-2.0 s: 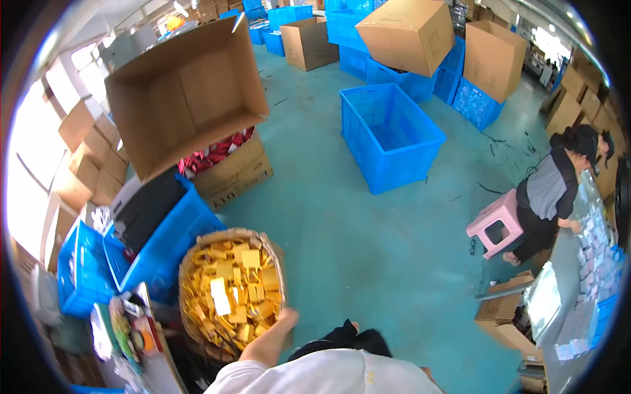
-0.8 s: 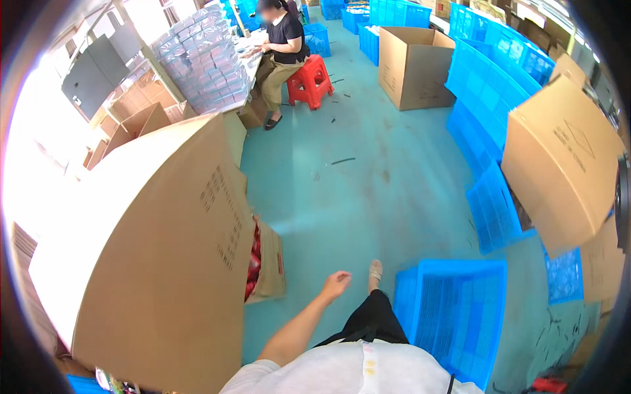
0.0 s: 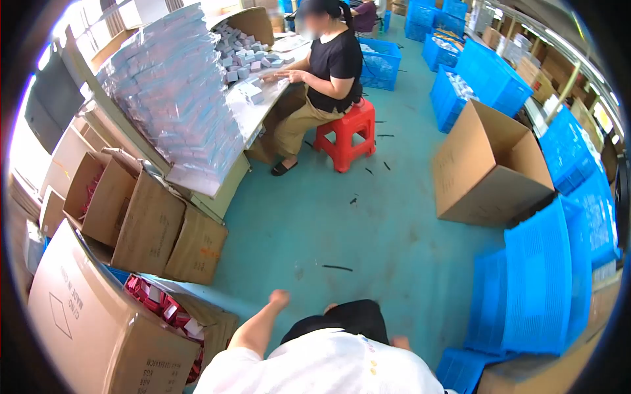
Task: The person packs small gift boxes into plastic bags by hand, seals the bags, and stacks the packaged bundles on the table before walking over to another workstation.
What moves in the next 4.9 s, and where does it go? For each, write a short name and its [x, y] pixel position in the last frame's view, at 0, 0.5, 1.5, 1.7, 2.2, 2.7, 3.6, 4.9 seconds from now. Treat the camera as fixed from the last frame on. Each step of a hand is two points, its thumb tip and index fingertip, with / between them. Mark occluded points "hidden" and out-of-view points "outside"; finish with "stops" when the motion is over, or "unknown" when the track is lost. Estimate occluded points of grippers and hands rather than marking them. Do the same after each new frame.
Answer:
left hand: [289, 298]/[289, 297] [360, 193]/[360, 195] [397, 30]/[398, 30] [392, 2]/[393, 2] outside outside [308, 35]/[308, 35] [326, 42]/[326, 44]
right hand: [394, 335]/[394, 335] [435, 219]/[435, 221] [431, 107]/[431, 108] [409, 79]/[409, 81] [376, 68]/[377, 69] [335, 45]/[334, 47] [290, 30]/[290, 31] [309, 33]/[307, 30]

